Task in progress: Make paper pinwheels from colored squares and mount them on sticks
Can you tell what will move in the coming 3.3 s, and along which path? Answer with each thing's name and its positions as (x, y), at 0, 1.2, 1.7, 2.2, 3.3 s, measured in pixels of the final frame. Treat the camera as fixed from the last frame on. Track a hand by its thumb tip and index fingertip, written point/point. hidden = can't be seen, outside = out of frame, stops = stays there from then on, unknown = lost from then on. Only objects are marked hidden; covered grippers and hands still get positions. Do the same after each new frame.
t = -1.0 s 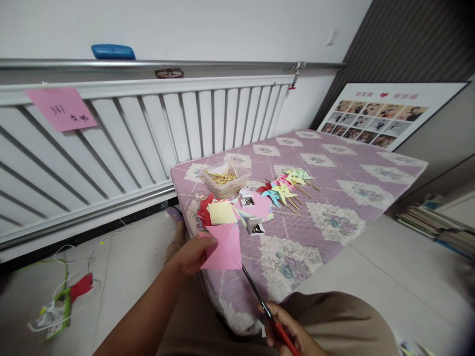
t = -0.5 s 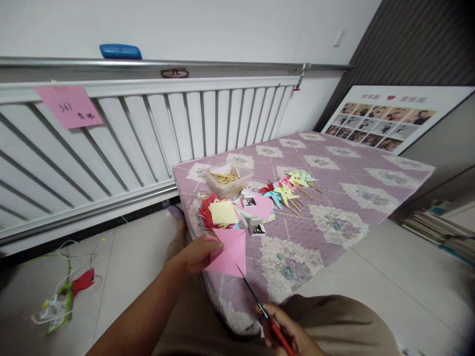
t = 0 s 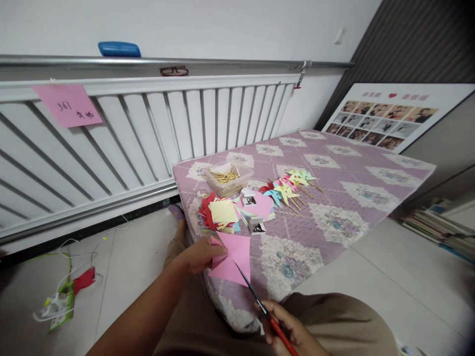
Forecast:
pink paper square: (231, 257) (231, 258) (230, 255) (244, 278) (253, 272)
red-handled scissors: (267, 314) (266, 314) (282, 299) (298, 286) (282, 275)
left hand: (228, 253)/(223, 258) (229, 254)/(218, 258) (228, 252)/(219, 255) (240, 272)/(229, 277) (233, 258)/(256, 261)
right hand: (272, 339)/(250, 307) (265, 330)/(250, 311) unknown

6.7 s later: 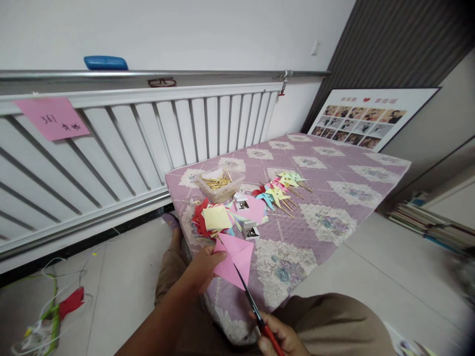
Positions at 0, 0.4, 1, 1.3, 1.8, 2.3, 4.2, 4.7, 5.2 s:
pink paper square: (233, 259) (232, 260) (231, 264) (243, 292) (244, 300) (245, 282) (225, 253) (229, 256) (233, 258)
red-handled scissors: hidden hidden (293, 310) (291, 289) (267, 286) (272, 280) hidden hidden (263, 319)
left hand: (231, 254)/(233, 252) (231, 256)/(233, 252) (226, 260)/(229, 259) (235, 284)/(232, 289) (242, 274)/(247, 275) (240, 278)/(251, 276) (225, 246)/(227, 246) (229, 251)/(229, 254) (232, 254)/(234, 255)

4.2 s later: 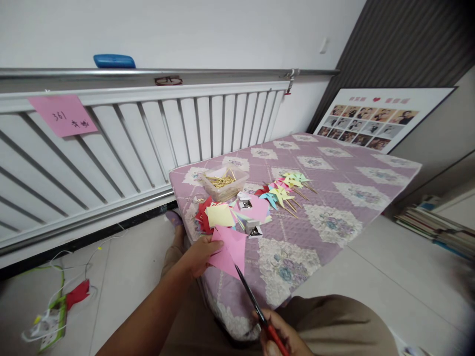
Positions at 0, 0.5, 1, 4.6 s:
pink paper square: (229, 250) (233, 253) (237, 255) (242, 256)
red-handled scissors: hidden hidden (265, 316) (291, 252)
left hand: (229, 244)/(231, 243) (232, 249)/(232, 251) (235, 251)/(238, 253) (234, 242)/(241, 247)

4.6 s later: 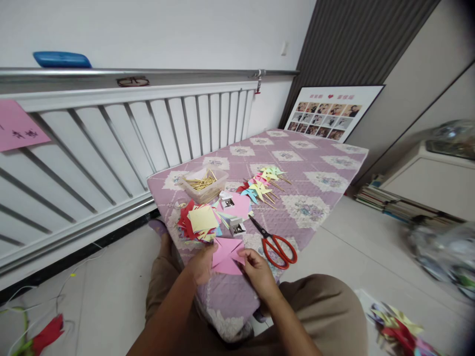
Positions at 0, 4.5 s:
left hand: (218, 242)/(225, 246) (222, 264)/(226, 260)

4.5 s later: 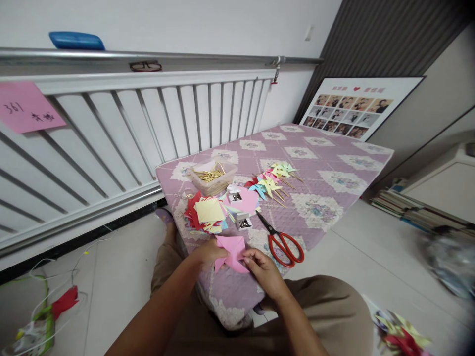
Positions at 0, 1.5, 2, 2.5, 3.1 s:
pink paper square: (232, 253) (231, 254) (232, 253) (235, 250) (242, 244)
right hand: (244, 258)/(242, 258) (235, 255)/(239, 261) (235, 254)/(243, 233) (239, 251)/(249, 233) (243, 243)/(253, 233)

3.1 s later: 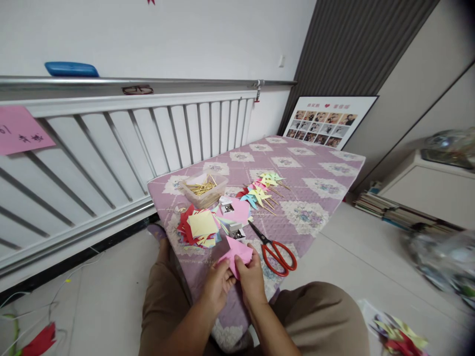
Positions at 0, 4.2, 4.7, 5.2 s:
pink paper square: (235, 255) (220, 265) stops
right hand: (236, 254)/(245, 243) (225, 265)/(227, 240) stops

